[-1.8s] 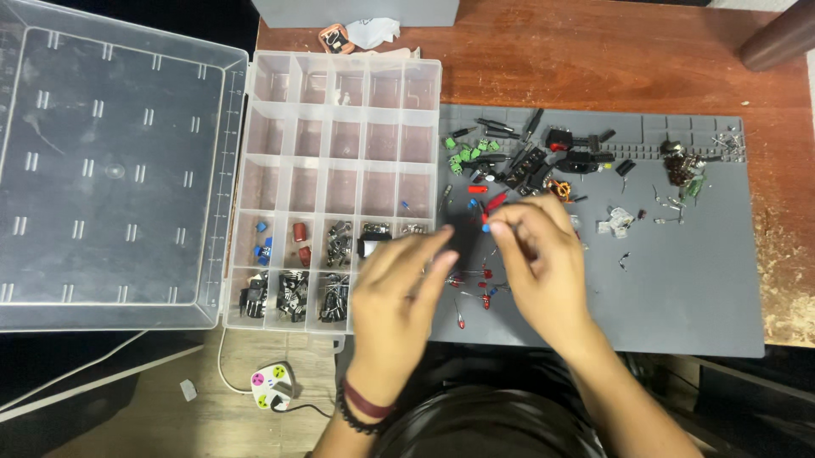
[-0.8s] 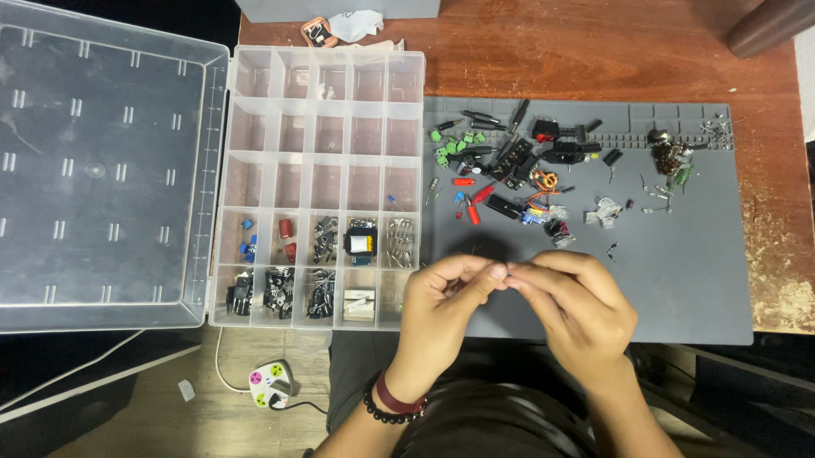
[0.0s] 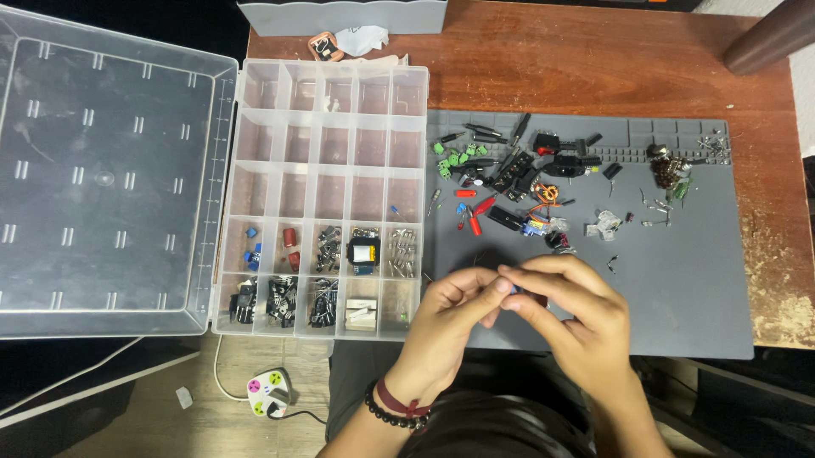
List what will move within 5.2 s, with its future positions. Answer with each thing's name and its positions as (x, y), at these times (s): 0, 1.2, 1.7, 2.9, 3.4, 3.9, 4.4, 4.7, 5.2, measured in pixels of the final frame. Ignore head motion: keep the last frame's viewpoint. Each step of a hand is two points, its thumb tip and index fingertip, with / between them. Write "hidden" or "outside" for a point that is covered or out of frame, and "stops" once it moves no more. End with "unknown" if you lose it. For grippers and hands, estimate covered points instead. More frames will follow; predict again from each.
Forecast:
blue disc capacitor: (513, 289) (497, 300) hidden hidden hidden hidden hidden hidden hidden
blue disc capacitor: (461, 207) (461, 207) (461, 207) (461, 207) hidden hidden hidden hidden (487, 218)
left hand: (506, 282)/(508, 300) (490, 286)/(490, 314) (469, 300)/(471, 274) (239, 247)/(240, 238) (351, 249)/(348, 236) (366, 253)/(368, 243) (380, 258)/(382, 248) (387, 258)/(388, 247) (446, 246)/(450, 229)
right hand: (509, 301)/(505, 272) (494, 311)/(498, 292) (481, 284)/(479, 294) (524, 238)/(523, 228) (463, 217)/(466, 211) (470, 216)/(469, 210) (466, 212)/(469, 208) (466, 209)/(470, 209) (494, 217)/(487, 222)

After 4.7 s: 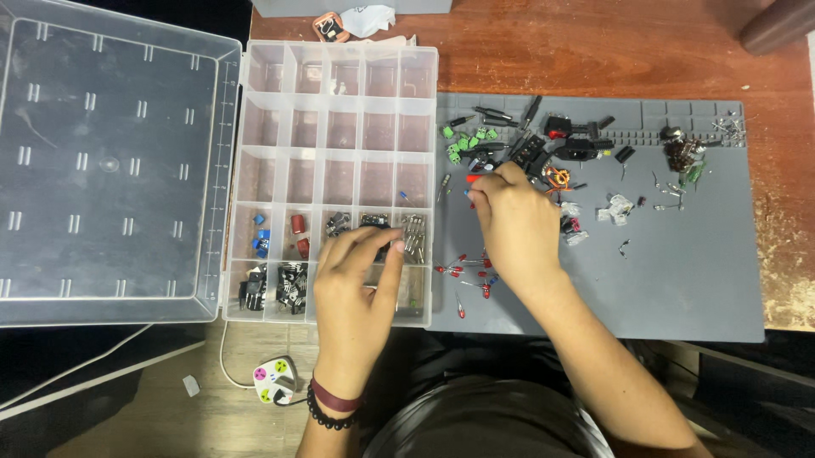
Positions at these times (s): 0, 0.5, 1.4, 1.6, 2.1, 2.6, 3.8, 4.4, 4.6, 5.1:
blue disc capacitor: hidden (499, 203) (509, 258) (515, 259) (515, 257) hidden hidden hidden hidden hidden
left hand: (399, 243)/(400, 233) (458, 230)/(463, 213) (498, 260)/(506, 260) (505, 261)/(511, 260) (505, 259)/(511, 262) (503, 265)/(512, 250) (284, 249)/(280, 241) (398, 256)/(401, 242) (433, 252)/(441, 240) (486, 257)/(503, 242)
right hand: (475, 195)/(479, 195) (505, 201)/(498, 207) (511, 265)/(511, 260) (521, 256)/(518, 256) (519, 263)/(524, 249) (520, 259)/(524, 280) (487, 217)/(483, 208) (467, 207)/(469, 199) (476, 206)/(472, 202) (513, 252)/(513, 262)

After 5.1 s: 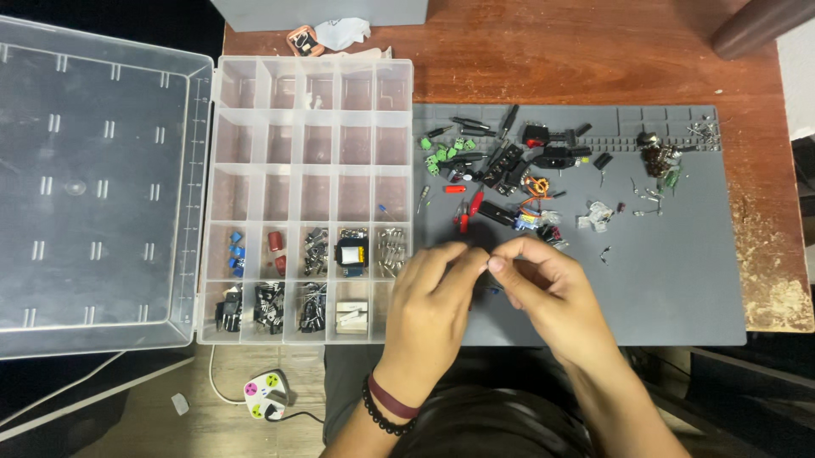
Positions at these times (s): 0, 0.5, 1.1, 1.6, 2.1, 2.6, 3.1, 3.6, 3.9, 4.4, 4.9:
blue LED: hidden hidden hidden hidden hidden hidden hidden (496, 277) (520, 273) (504, 278) hidden
left hand: (463, 271)/(480, 254) (496, 259)/(496, 248) (484, 272)/(499, 256) (482, 284)/(491, 289) (470, 310)/(477, 294) (294, 265)/(292, 259) (234, 254)/(226, 238) (329, 261)/(325, 249) (381, 263)/(380, 244) (499, 293)/(500, 283) (503, 297)/(502, 288)
right hand: (492, 263)/(493, 273) (509, 265)/(499, 259) (509, 262)/(505, 268) (496, 291)/(499, 284) (484, 303)/(477, 306) (476, 304)/(462, 293) (513, 291)/(512, 280) (505, 287)/(506, 270) (530, 272)/(518, 260) (515, 286)/(511, 284) (514, 283)/(508, 284)

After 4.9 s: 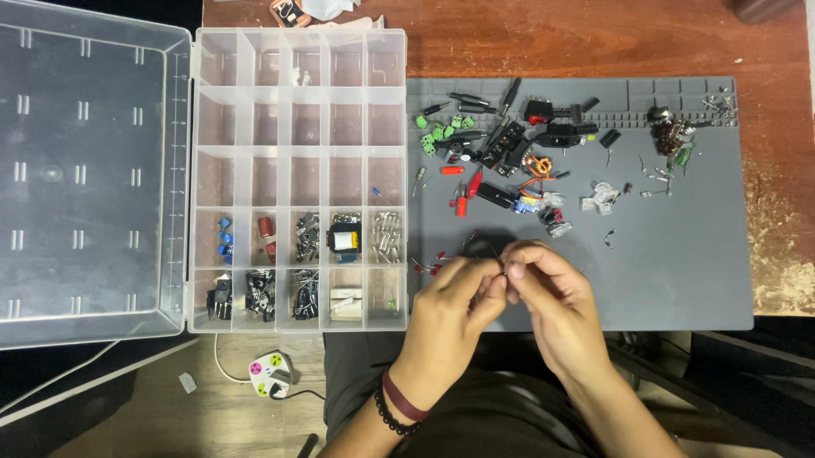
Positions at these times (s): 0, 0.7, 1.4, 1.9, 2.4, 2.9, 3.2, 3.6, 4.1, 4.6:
left hand: (500, 285)/(499, 276) (479, 286)/(486, 277) (488, 290)/(482, 281) (489, 293)/(494, 287) (477, 293)/(480, 279) (480, 287)/(482, 269) (473, 287)/(482, 274) (482, 295)/(485, 292) (475, 297)/(485, 296) (389, 275)/(395, 270)
right hand: (512, 270)/(505, 271) (493, 277)/(489, 277) (495, 282)/(500, 287) (508, 281)/(505, 291) (536, 266)/(533, 270) (489, 284)/(487, 272) (483, 295)/(475, 282) (497, 301)/(497, 291) (509, 304)/(505, 296) (492, 258)/(490, 251)

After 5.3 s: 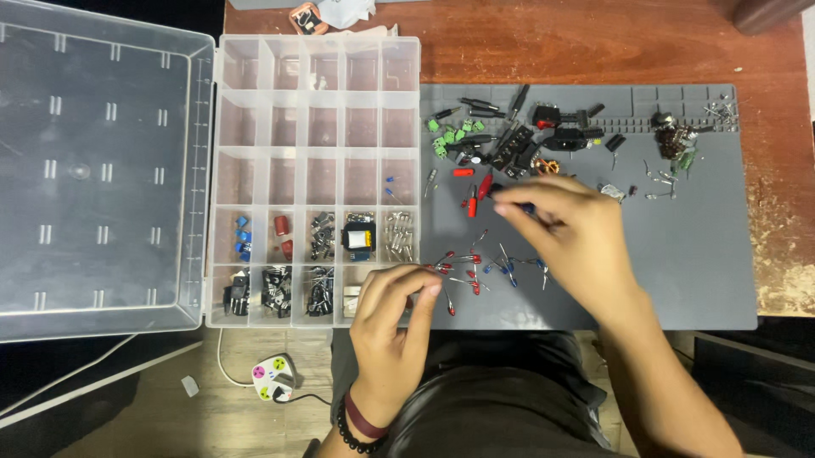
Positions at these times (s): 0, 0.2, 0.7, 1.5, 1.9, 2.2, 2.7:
blue LED: (504, 270) (504, 270) hidden hidden hidden (531, 264) (535, 254)
left hand: (430, 286)/(439, 282) (436, 285)/(445, 280) (465, 286)/(472, 284) (520, 271)/(518, 251) (514, 276)/(519, 260) (514, 272)/(517, 266) (518, 281)/(526, 260)
right hand: (498, 210)/(495, 204) (522, 261)/(522, 250) (501, 275)/(506, 265) (532, 269)/(533, 261) (533, 274)/(529, 271) (525, 280)/(536, 251) (538, 266)/(534, 277)

